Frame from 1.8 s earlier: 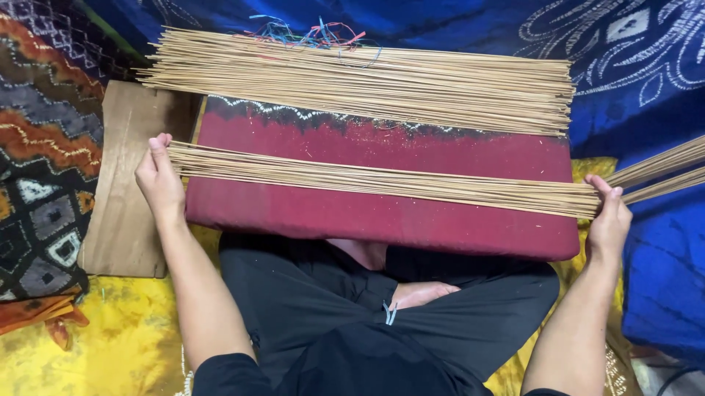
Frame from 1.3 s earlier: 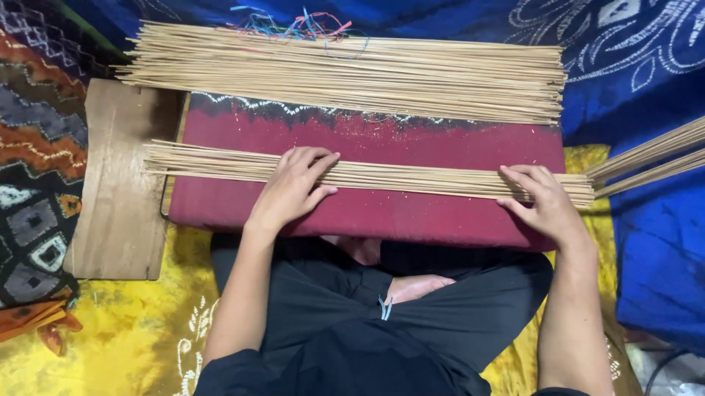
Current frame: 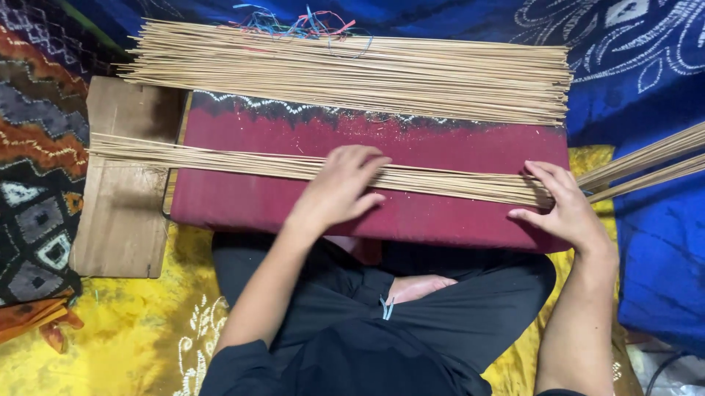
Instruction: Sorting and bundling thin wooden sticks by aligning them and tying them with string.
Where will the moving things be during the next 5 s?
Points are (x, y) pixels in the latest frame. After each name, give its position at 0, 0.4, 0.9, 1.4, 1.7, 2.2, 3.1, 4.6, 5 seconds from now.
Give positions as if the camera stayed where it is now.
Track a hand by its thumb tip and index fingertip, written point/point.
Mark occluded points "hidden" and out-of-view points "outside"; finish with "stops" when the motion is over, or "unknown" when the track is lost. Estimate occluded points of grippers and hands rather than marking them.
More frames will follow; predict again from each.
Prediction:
small bundle of thin wooden sticks: (322, 169) (327, 170) (321, 171) (317, 171) (311, 171) (296, 169) stops
left hand: (381, 200)/(386, 157) (411, 187)/(419, 166) (412, 188)/(419, 169) (412, 190)/(418, 169) (411, 186)/(417, 171) (385, 149)/(383, 135) (324, 71)/(320, 60) (315, 69)/(313, 64) (317, 68)/(313, 63)
right hand: (514, 218)/(525, 165) (514, 202)/(520, 173) (559, 179)/(565, 159) (546, 180)/(545, 159) (499, 207)/(502, 179) (488, 176)/(488, 153) (354, 30)/(353, 28) outside outside

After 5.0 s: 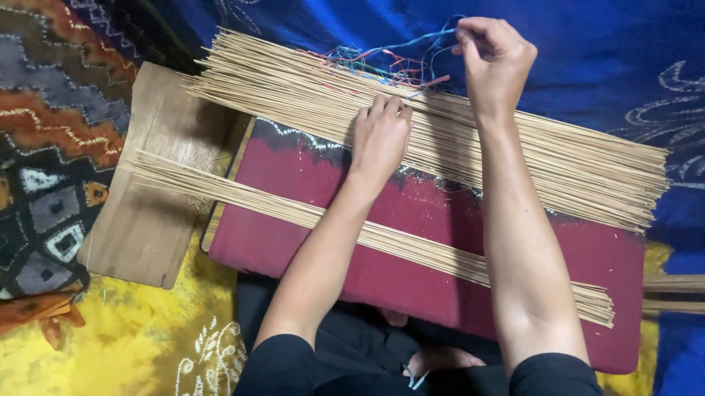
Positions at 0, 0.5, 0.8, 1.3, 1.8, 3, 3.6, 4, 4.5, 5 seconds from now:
light blue string: (410, 43) (429, 70) (418, 73) (346, 56) (355, 74) (305, 38) (338, 59) (434, 86) (462, 129) (528, 123)
left hand: (406, 121)/(402, 113) (394, 86)/(394, 49) (385, 84)/(387, 77) (350, 58)/(354, 46) (360, 80)/(372, 71) (282, 52)/(293, 44) (343, 69)/(350, 54) (418, 101)/(423, 93) (417, 124)/(418, 124) (400, 23)/(395, 18)
right hand: (459, 32)/(459, 24) (460, 70)/(460, 64) (456, 72)/(467, 42) (429, 87)/(425, 59) (476, 79)/(472, 32) (433, 73)/(403, 33) (458, 34)/outside (451, 61)/(443, 38) (462, 154)/(467, 141) (532, 137)/(536, 137)

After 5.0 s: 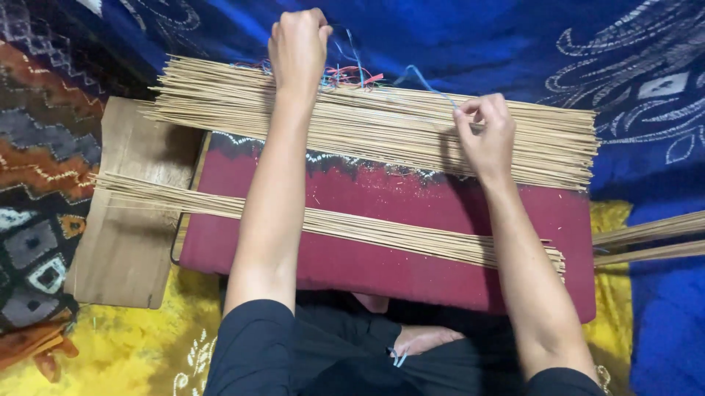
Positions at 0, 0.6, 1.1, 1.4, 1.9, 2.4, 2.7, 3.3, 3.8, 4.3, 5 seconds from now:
small bundle of thin wooden sticks: (328, 223) (328, 223) (328, 223) (328, 223) (328, 223) (335, 215) (334, 215) (335, 219) (341, 134) (598, 145) (535, 135)
light blue string: (452, 103) (502, 234) (500, 261) (512, 266) (491, 285) (477, 258) (471, 249) (464, 251) (494, 237) (475, 279) (506, 280)
left hand: (325, 35)/(320, 32) (456, 236)/(462, 225) (457, 257)/(457, 255) (459, 266)/(457, 277) (473, 287)/(460, 294) (415, 247)/(420, 223) (418, 239)/(417, 226) (414, 234)/(414, 232) (446, 283)/(435, 281) (596, 207)/(620, 173) (531, 201)/(511, 216)
right hand: (458, 114)/(461, 114) (513, 240)/(514, 234) (514, 267)/(514, 263) (518, 270)/(519, 267) (491, 296)/(488, 255) (469, 263)/(472, 232) (472, 253)/(471, 233) (461, 258)/(472, 243) (486, 240)/(503, 233) (495, 210)/(497, 201) (483, 232)/(487, 218)

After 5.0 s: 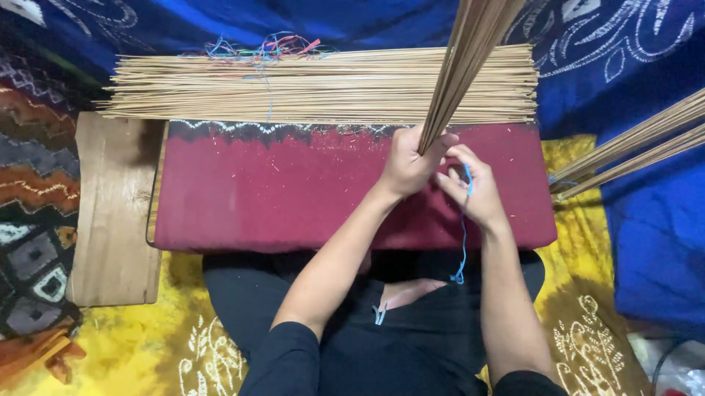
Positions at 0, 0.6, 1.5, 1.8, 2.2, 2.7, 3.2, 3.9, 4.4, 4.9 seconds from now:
small bundle of thin wooden sticks: (460, 72) (468, 78) (259, 184) (279, 197) (289, 192) (280, 193) (278, 193) (281, 192) (278, 187) (267, 182)
light blue string: (465, 222) (463, 261) (477, 218) (474, 211) (504, 181) (443, 228) (449, 231) (432, 236) (427, 236) (436, 239)
left hand: (457, 133)/(444, 152) (454, 142)/(433, 172) (409, 210)/(413, 181) (416, 204)/(406, 194) (419, 200)/(411, 187) (411, 192)/(405, 185) (412, 196)/(406, 189) (414, 202)/(406, 189) (433, 205)/(453, 179) (432, 206)/(445, 192)
right hand: (437, 180)/(439, 166) (425, 200)/(423, 194) (453, 199)/(464, 195) (454, 210)/(461, 183) (476, 157)/(471, 154) (451, 212)/(429, 169) (439, 189)/(428, 170) (462, 201)/(444, 191) (464, 198)/(450, 204) (461, 196)/(437, 203)

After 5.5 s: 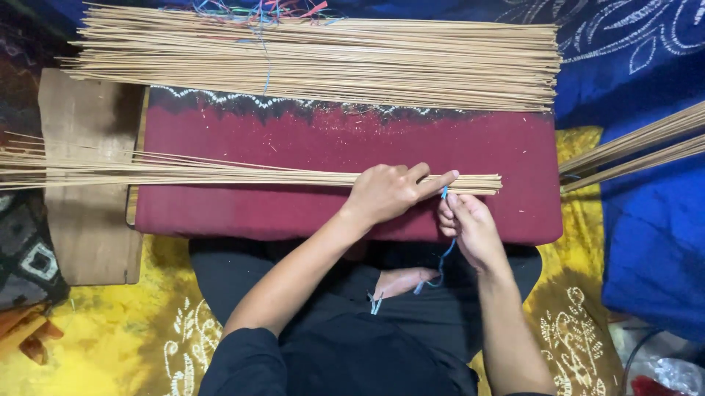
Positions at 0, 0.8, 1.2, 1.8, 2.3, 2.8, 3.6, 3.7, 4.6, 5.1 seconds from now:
small bundle of thin wooden sticks: (248, 174) (252, 161) (253, 156) (271, 149) (251, 139) (260, 125) (269, 124) (263, 122) (260, 123) (273, 116)
light blue string: (452, 225) (448, 196) (447, 196) (457, 202) (443, 177) (445, 172) (446, 181) (443, 173) (446, 183) (460, 169)
left hand: (437, 188)/(451, 173) (439, 196)/(447, 188) (440, 196)/(438, 196) (445, 202)/(445, 205) (434, 163)/(439, 159) (438, 161)/(436, 164) (439, 168)/(434, 170) (439, 160)/(436, 160) (439, 175)/(440, 173) (458, 158)/(453, 157)
right hand: (453, 190)/(442, 201) (465, 182)/(459, 184) (458, 183)/(453, 187) (458, 191)/(459, 204) (456, 182)/(455, 182) (440, 168)/(440, 180) (446, 167)/(449, 178) (444, 176)/(443, 191) (463, 168)/(468, 177) (459, 176)/(451, 187)

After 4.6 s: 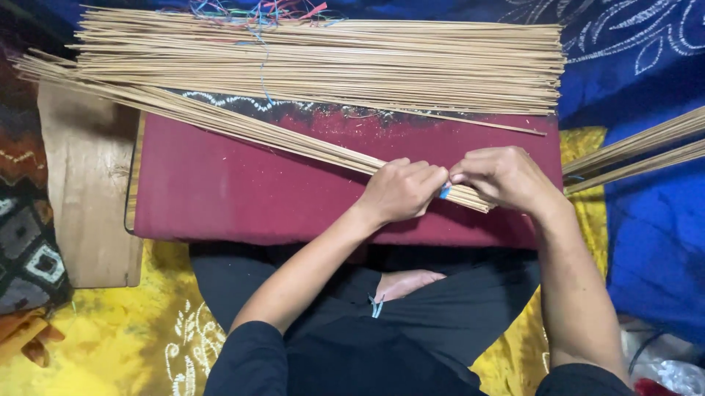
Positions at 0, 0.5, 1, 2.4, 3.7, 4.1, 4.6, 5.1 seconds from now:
small bundle of thin wooden sticks: (260, 132) (273, 125) (260, 127) (252, 130) stops
light blue string: (445, 190) (459, 177) (451, 186) (428, 190) stops
left hand: (438, 183)/(438, 181) (457, 166)/(452, 165) (445, 178)/(443, 173) (422, 180)/(422, 182) (422, 179)/(421, 180) (422, 181)/(421, 177) (413, 181)/(422, 155) (415, 185)/(423, 150)
right hand: (462, 176)/(467, 185) (458, 183)/(450, 195) (475, 177)/(469, 181) (441, 174)/(436, 174) (425, 183)/(424, 174) (425, 182)/(425, 179) (428, 181)/(427, 182) (433, 180)/(429, 185)

